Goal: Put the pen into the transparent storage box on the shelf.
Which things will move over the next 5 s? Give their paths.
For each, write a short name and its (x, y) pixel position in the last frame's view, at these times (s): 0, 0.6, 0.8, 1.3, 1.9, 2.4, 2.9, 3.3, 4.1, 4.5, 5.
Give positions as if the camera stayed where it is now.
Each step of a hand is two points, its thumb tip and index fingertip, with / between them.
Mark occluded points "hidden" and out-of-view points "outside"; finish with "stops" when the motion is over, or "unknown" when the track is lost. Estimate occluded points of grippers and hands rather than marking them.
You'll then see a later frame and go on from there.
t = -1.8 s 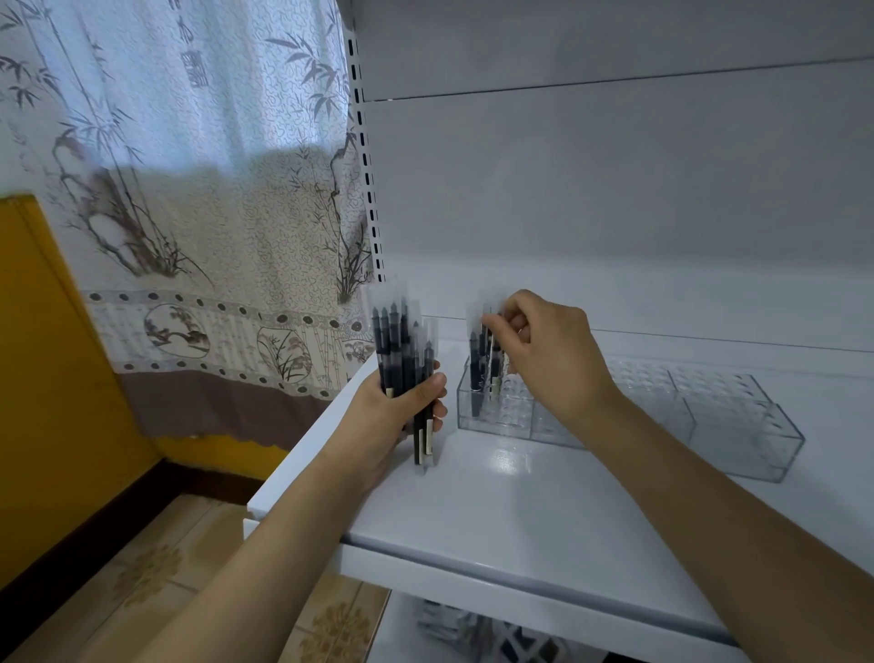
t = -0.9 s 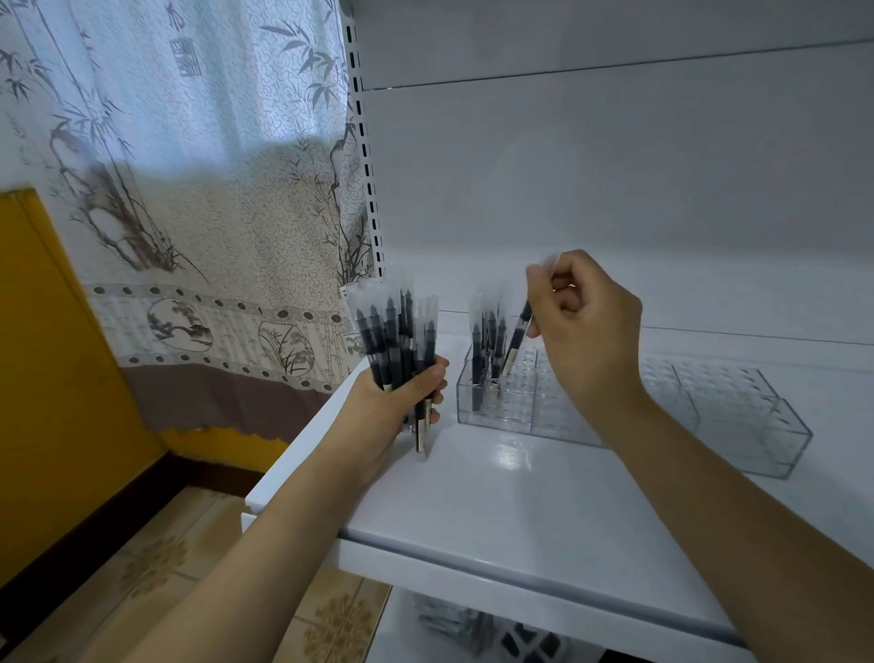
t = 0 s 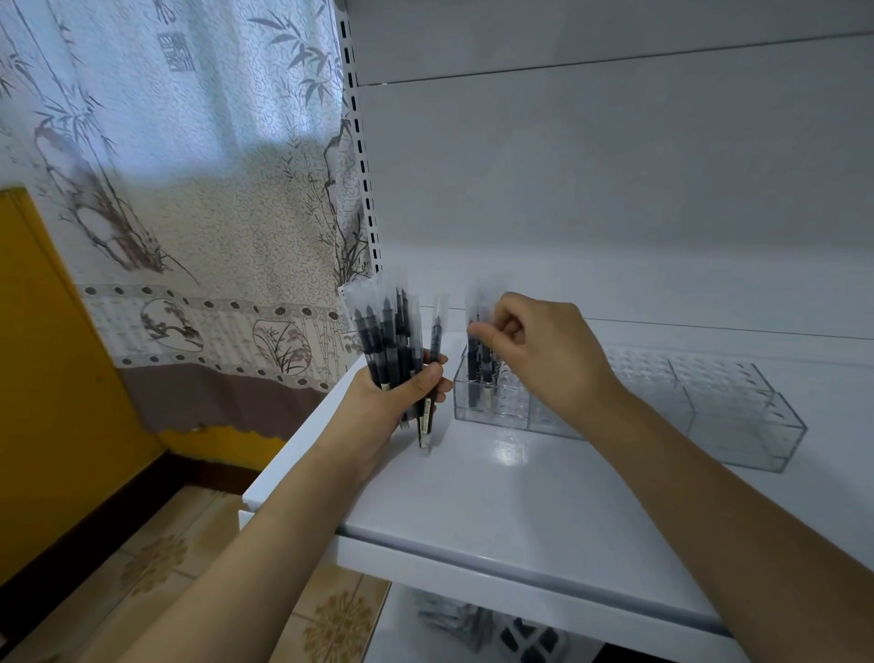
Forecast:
bunch of black pens: (396, 355) (429, 354) (436, 362) (434, 364) (445, 369) (437, 364) stops
black pen with clear cap: hidden (477, 362) (568, 278) (532, 303) (517, 322) (517, 322) (517, 322) hidden hidden hidden hidden
black pen with clear cap: hidden hidden hidden hidden hidden (539, 314) (531, 303) (511, 335) hidden hidden hidden
black pen with clear cap: hidden hidden hidden hidden hidden hidden hidden hidden (554, 280) (518, 328) (513, 333)
left hand: (436, 368)/(443, 361) (481, 364)/(482, 355) (477, 361)/(476, 382) (471, 365)/(473, 391) (484, 380)/(493, 369) (479, 375)/(492, 370) (475, 365)/(490, 367) (484, 372)/(498, 365) (469, 372)/(491, 371) (474, 371)/(491, 366) (481, 376)/(493, 365)
right hand: (470, 324)/(496, 339) (476, 313)/(489, 329) (577, 246)/(570, 265) (534, 284)/(531, 288) (528, 269)/(538, 291) (545, 252)/(534, 279) (545, 273)/(535, 281) (510, 303)/(519, 327) (564, 245)/(557, 264) (517, 295)/(522, 313) (520, 281)/(530, 313)

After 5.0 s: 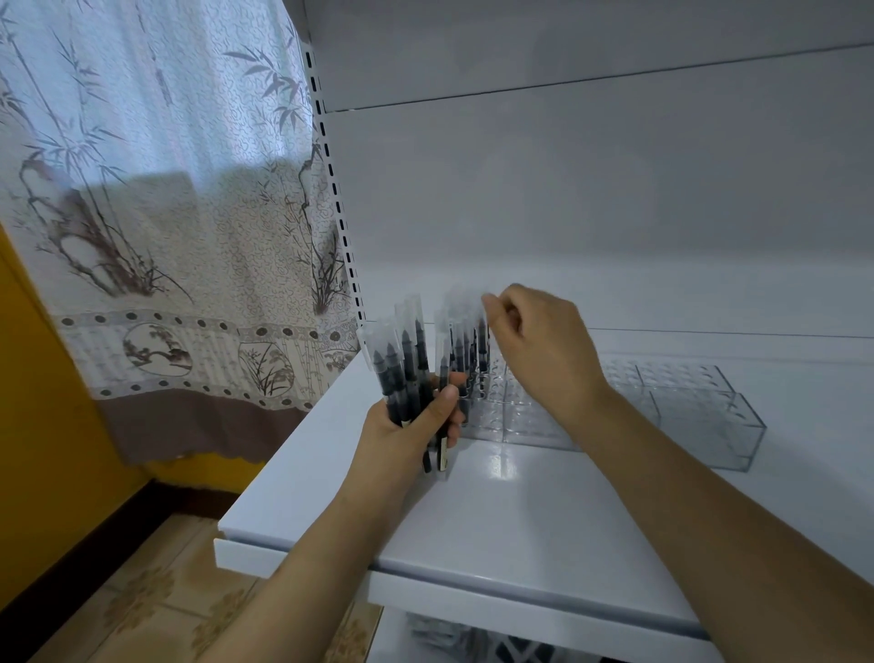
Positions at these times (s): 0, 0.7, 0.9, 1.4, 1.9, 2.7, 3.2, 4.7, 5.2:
black pen with clear cap: hidden (514, 309) (492, 324) (484, 351) hidden hidden hidden hidden hidden
black pen with clear cap: hidden hidden hidden hidden (446, 397) (490, 329) (480, 368) hidden hidden
left hand: (451, 392)/(463, 380) (444, 388)/(460, 378) (442, 386)/(455, 373) (452, 388)/(457, 406) (447, 389)/(460, 389) (437, 383)/(454, 378) (440, 384)/(455, 388) (433, 383)/(449, 374) (449, 388)/(470, 392)
right hand: (486, 296)/(498, 327) (541, 259)/(524, 269) (512, 276)/(501, 283) (484, 299)/(486, 318) (434, 350)/(450, 353) (505, 273)/(502, 286) (466, 315)/(484, 332) (458, 333)/(487, 348) (448, 321)/(473, 342)

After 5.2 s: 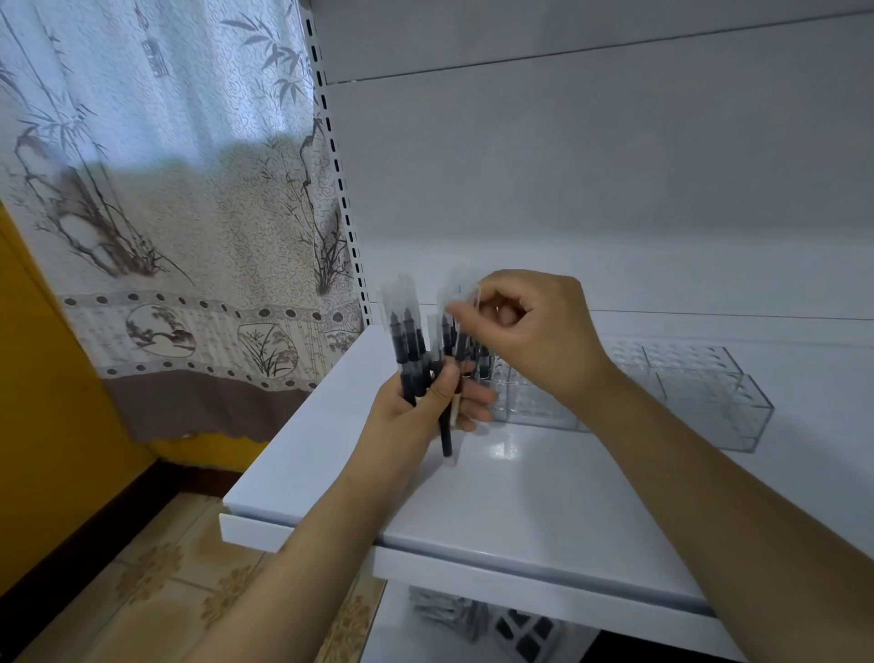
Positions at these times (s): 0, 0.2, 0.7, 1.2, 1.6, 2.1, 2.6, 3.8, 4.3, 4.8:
bunch of black pens: (417, 364) (419, 364) (431, 362) (434, 362) (420, 363) (418, 365) (427, 359) (421, 362) (431, 362) (424, 356)
black pen with clear cap: (459, 361) (554, 296) (521, 284) (504, 327) (505, 329) (505, 329) hidden hidden hidden hidden
black pen with clear cap: hidden hidden hidden hidden hidden (518, 284) (511, 300) (504, 323) hidden hidden
black pen with clear cap: hidden hidden hidden hidden hidden hidden hidden (542, 279) (504, 329) (501, 333)
left hand: (454, 366)/(475, 371) (456, 366)/(478, 376) (446, 377)/(444, 402) (458, 379)/(476, 375) (455, 371)/(473, 351) (451, 366)/(473, 360) (448, 382)/(451, 381) (446, 363)/(470, 357) (445, 364)/(456, 379) (439, 357)/(466, 352)
right hand: (453, 298)/(478, 320) (574, 214)/(564, 246) (536, 253)/(530, 251) (506, 291)/(506, 298) (492, 264)/(502, 290) (550, 229)/(544, 242) (519, 262)/(517, 270) (560, 229)/(553, 258) (499, 297)/(507, 316) (483, 270)/(494, 291)

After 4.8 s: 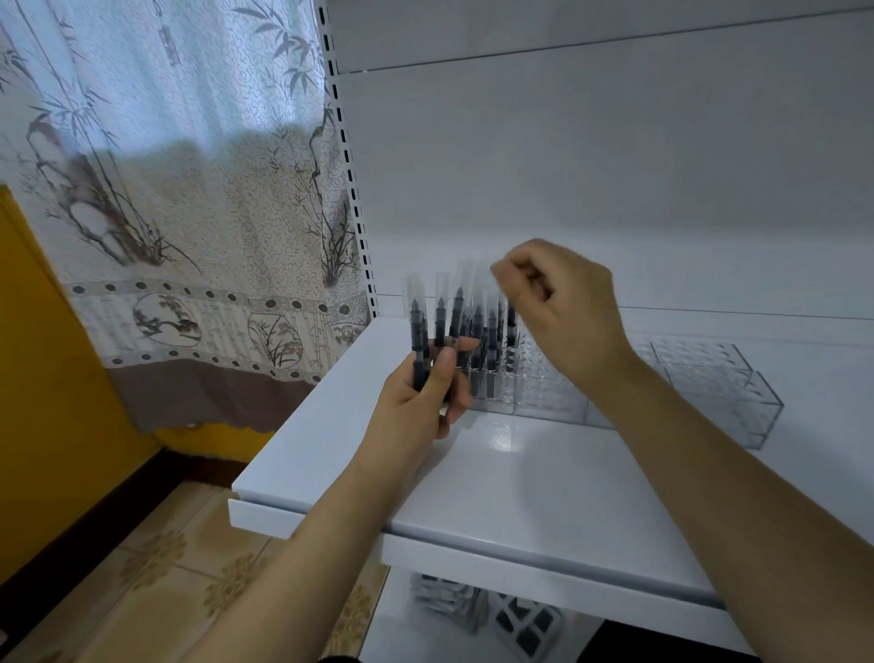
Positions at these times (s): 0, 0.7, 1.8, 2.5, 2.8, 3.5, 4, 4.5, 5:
bunch of black pens: (433, 347) (424, 346) (434, 350) (413, 346) (417, 345) (431, 343) hidden hidden hidden
black pen with clear cap: hidden (525, 298) (513, 330) hidden hidden hidden hidden hidden hidden
black pen with clear cap: hidden hidden hidden (517, 307) (509, 342) hidden hidden hidden hidden
black pen with clear cap: hidden hidden hidden hidden hidden (462, 336) (520, 310) (522, 311) (510, 359)
left hand: (448, 348)/(476, 344) (440, 343)/(471, 338) (457, 368)/(487, 351) (431, 339)/(466, 360) (418, 335)/(442, 368) (446, 356)/(458, 369) (446, 377)/(461, 382) (446, 363)/(462, 369) (466, 363)/(474, 359)
right hand: (495, 262)/(504, 283) (531, 250)/(536, 269) (508, 263)/(522, 294) (528, 254)/(541, 285) (502, 290)/(523, 314) (459, 299)/(482, 317) (519, 266)/(537, 289) (517, 278)/(533, 298) (491, 319)/(522, 344)

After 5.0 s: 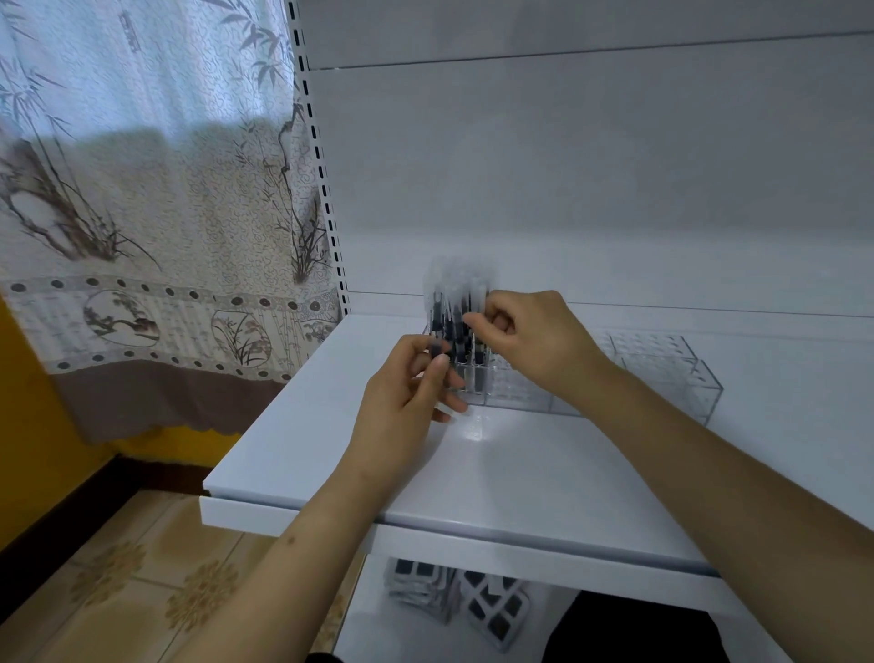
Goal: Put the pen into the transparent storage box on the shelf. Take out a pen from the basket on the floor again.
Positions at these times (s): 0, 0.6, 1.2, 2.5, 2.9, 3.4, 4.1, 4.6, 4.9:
black pen with clear cap: (437, 342) (540, 258) (499, 306) hidden hidden hidden hidden hidden hidden
left hand: (439, 356)/(447, 352) (455, 372)/(469, 363) (441, 384)/(456, 363) (385, 381)/(381, 359) (85, 573)/(74, 533) outside outside outside outside
right hand: (463, 313)/(492, 337) (545, 222)/(545, 244) (496, 271)/(504, 288) (381, 195)/(390, 185) outside outside outside outside outside

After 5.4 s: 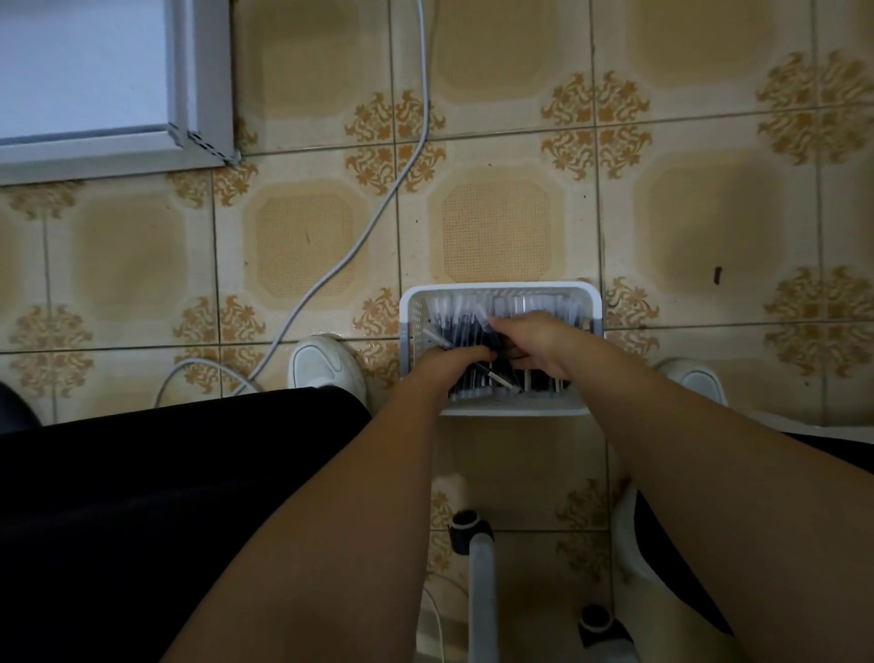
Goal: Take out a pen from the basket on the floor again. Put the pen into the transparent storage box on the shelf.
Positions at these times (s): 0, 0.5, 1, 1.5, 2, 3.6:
large bunch of black pens: (462, 347) (456, 347) (452, 352) (532, 261) hidden hidden
left hand: (493, 354)/(479, 353) (489, 360)/(487, 363) (503, 364)/(491, 370) (684, 335)/(635, 330) unknown
right hand: (489, 319)/(491, 333) (530, 311)/(538, 331) (527, 311)/(537, 333) outside/(759, 137) unknown

